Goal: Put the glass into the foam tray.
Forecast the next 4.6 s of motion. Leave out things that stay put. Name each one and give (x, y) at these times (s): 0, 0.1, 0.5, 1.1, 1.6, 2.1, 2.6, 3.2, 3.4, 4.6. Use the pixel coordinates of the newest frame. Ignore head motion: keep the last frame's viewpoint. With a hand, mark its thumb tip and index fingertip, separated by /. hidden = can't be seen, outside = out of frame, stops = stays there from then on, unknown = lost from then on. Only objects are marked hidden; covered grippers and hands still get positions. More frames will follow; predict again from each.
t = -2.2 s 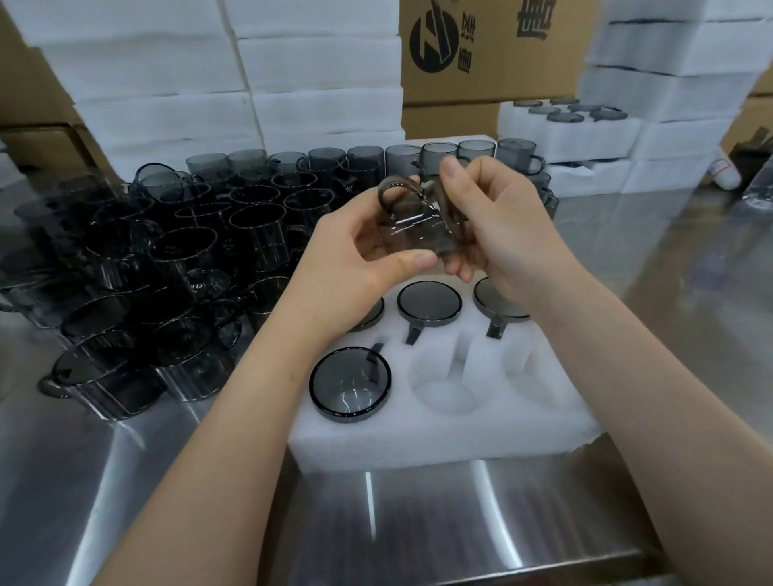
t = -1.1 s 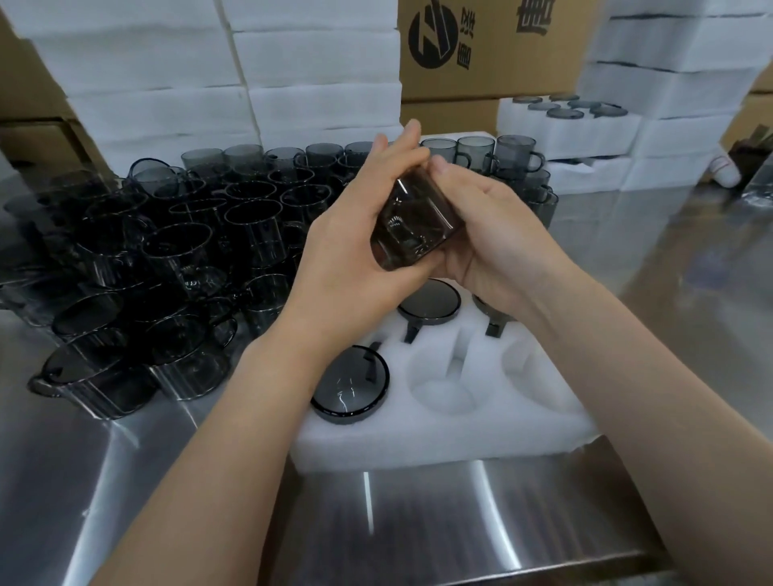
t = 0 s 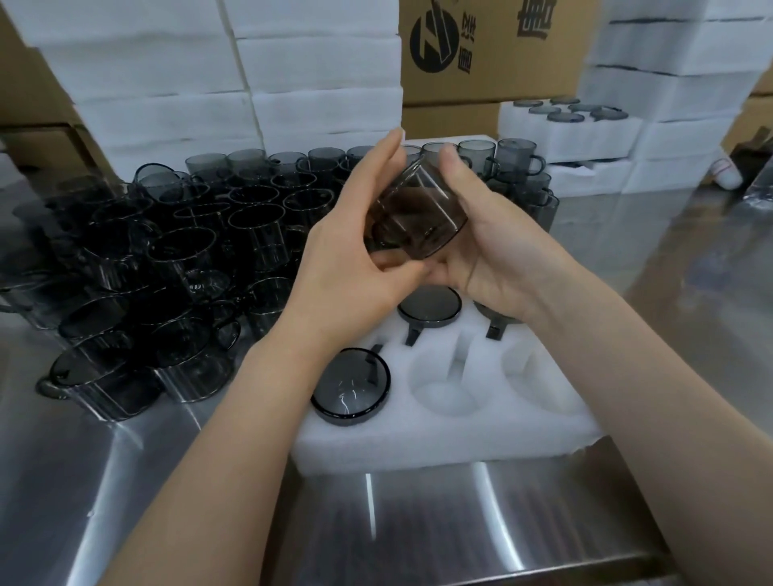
smoky glass cup with handle: (418, 211) (416, 215) (425, 226) (421, 232) (410, 233) (426, 220) (441, 340) (456, 361) (450, 366) (443, 376)
smoky glass cup with handle: hidden hidden hidden hidden hidden (376, 253) (376, 253) (376, 253) (376, 253) (397, 249)
left hand: (422, 263)/(394, 142) (439, 266)/(397, 139) (426, 266)/(425, 160) (448, 275)/(415, 144) (413, 270)/(398, 139) (423, 261)/(377, 140) (401, 260)/(413, 236) (399, 260)/(413, 239) (402, 262)/(414, 242) (381, 274)/(404, 276)
right hand: (435, 153)/(379, 190) (430, 160)/(385, 195) (427, 174)/(387, 183) (421, 178)/(433, 187) (420, 176)/(416, 155) (412, 233)/(428, 153) (416, 391)/(394, 292) (426, 409)/(412, 296) (417, 408)/(399, 312) (384, 262)/(381, 252)

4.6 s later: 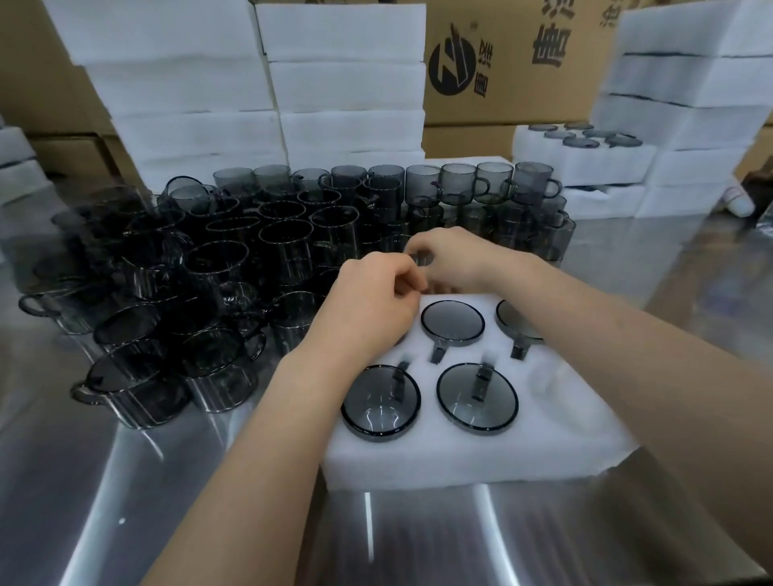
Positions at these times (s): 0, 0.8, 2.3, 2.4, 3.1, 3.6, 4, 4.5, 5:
smoky glass cup with handle: (417, 266) (428, 238) (418, 237) (420, 239) (431, 251) (429, 255) (437, 255) (427, 227) (434, 258)
left hand: (405, 291)/(429, 295) (449, 271)/(405, 203) (450, 273)/(422, 213) (454, 275)/(426, 215) (466, 283)/(439, 221) (471, 286)/(444, 231) (470, 294)/(444, 222) (443, 265)/(418, 192) (444, 293)/(445, 219)
right hand: (404, 278)/(402, 268) (426, 252)/(438, 196) (450, 239)/(428, 211) (443, 252)/(431, 219) (456, 216)/(444, 228) (426, 267)/(442, 233) (459, 205)/(450, 231) (468, 204)/(431, 186) (451, 208)/(465, 232)

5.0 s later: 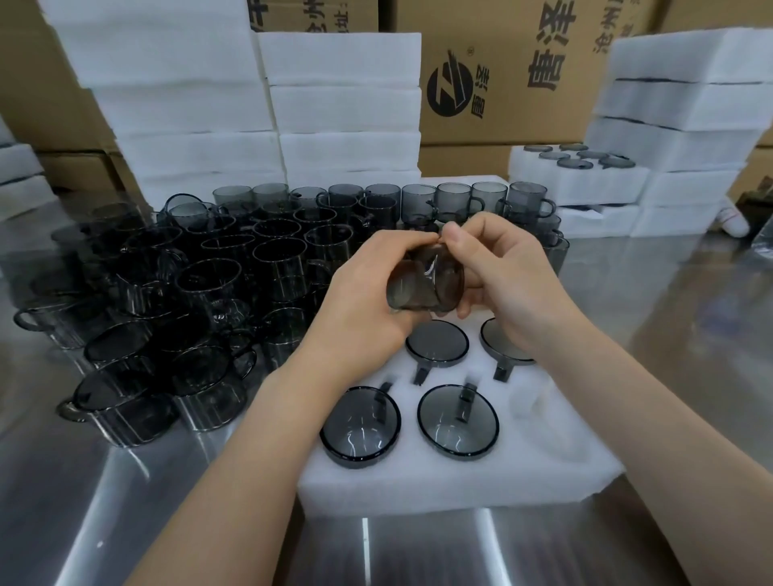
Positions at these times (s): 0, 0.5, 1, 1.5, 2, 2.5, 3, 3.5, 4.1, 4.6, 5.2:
smoky glass cup with handle: (425, 278) (416, 267) (417, 252) (401, 250) (411, 256) (420, 267) (433, 256) (442, 258) (432, 260) (452, 256) (446, 275)
left hand: (434, 313)/(435, 240) (438, 306)/(435, 233) (437, 292)/(419, 222) (430, 270)/(408, 219) (404, 230)/(429, 247) (442, 287)/(426, 233) (428, 267)/(423, 219) (448, 299)/(444, 220) (465, 302)/(441, 214) (445, 308)/(447, 216) (470, 313)/(451, 205)
right hand: (440, 230)/(453, 254) (424, 277)/(430, 244) (446, 231)/(438, 244) (458, 228)/(441, 260) (438, 245)/(435, 249) (479, 204)/(466, 275) (452, 227)/(415, 223) (468, 214)/(426, 220) (452, 215)/(404, 249) (455, 211)/(403, 227) (456, 214)/(414, 234)

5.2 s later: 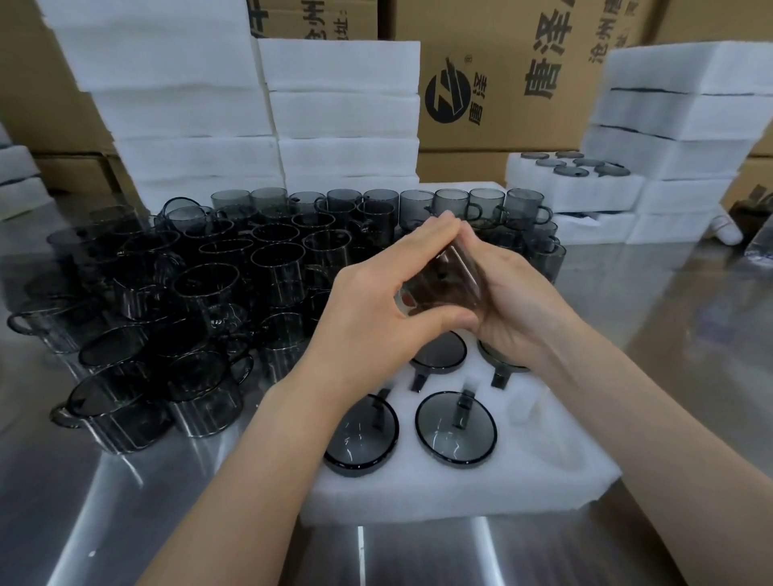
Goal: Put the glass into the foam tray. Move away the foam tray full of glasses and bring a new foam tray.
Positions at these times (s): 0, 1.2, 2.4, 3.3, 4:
smoky glass cup with handle: (455, 428) (455, 428) (455, 428) (513, 398) hidden
smoky glass cup with handle: (444, 282) (543, 360) (540, 426) hidden hidden
white foam tray: (452, 414) (452, 414) (446, 415) (508, 397) (661, 317)
left hand: (468, 320)/(450, 212) (400, 258)/(409, 263) (407, 271)/(422, 290) (359, 235)/(379, 252) (375, 245)/(393, 263)
right hand: (455, 222)/(413, 240) (561, 352)/(538, 308) (504, 458)/(542, 422) (482, 482)/(466, 396) (595, 299)/(638, 281)

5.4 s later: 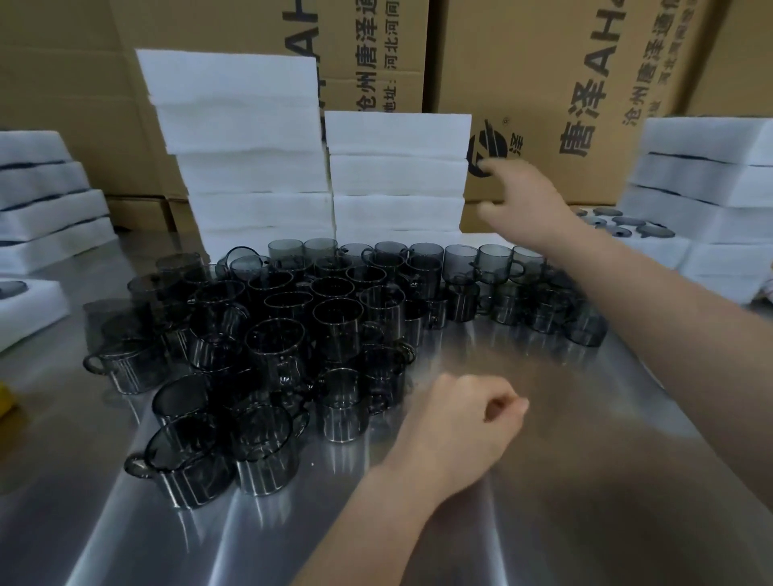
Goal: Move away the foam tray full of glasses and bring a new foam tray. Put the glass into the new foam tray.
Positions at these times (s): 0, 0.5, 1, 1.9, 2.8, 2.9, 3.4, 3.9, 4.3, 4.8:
smoky glass cup with handle: hidden hidden hidden hidden (432, 293) (450, 293) (468, 311) (476, 338) (479, 347) (470, 334)
white foam tray: (397, 134) (392, 131) (401, 83) (553, 499) (555, 502) (565, 527) stops
left hand: (526, 398)/(518, 420) (518, 394)/(504, 409) (509, 386)/(500, 408) (515, 413)/(488, 366) (513, 420)/(480, 373) (513, 398)/(472, 351) (493, 347)/(468, 297) (507, 377)/(482, 328) (486, 391)/(486, 326) (477, 383)/(471, 318)
right hand: (483, 204)/(479, 162) (429, 146)/(417, 109) (454, 115)/(432, 90) (549, 467)/(534, 449) (447, 295)/(443, 297) (471, 297)/(468, 297) (489, 321)/(488, 286) (472, 361)/(480, 329) (473, 307)/(507, 333) (497, 352)/(486, 321)

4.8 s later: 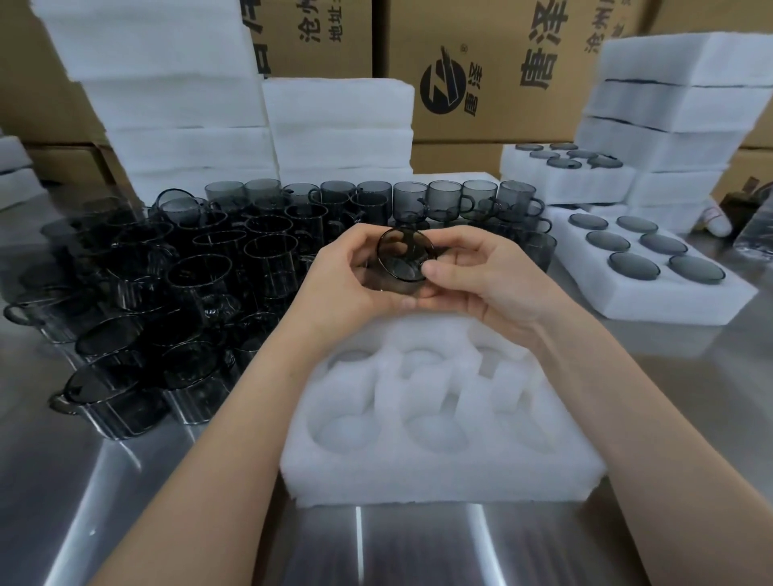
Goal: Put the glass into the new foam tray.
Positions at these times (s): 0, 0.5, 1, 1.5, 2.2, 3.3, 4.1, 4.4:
smoky glass cup with handle: (400, 260) (415, 258) (394, 243) (397, 252) (404, 245) (414, 240) (406, 263) (413, 266)
left hand: (410, 309)/(402, 244) (430, 304)/(423, 231) (418, 260)/(397, 216) (388, 216)/(426, 248) (413, 261)/(395, 223) (409, 278)/(404, 227) (450, 308)/(412, 210) (431, 307)/(423, 218)
right hand: (422, 274)/(416, 246) (445, 209)/(440, 244) (430, 231)/(438, 265) (426, 247)/(414, 245) (465, 199)/(436, 224) (435, 249)/(419, 208) (407, 255)/(424, 243) (402, 245)/(417, 234)

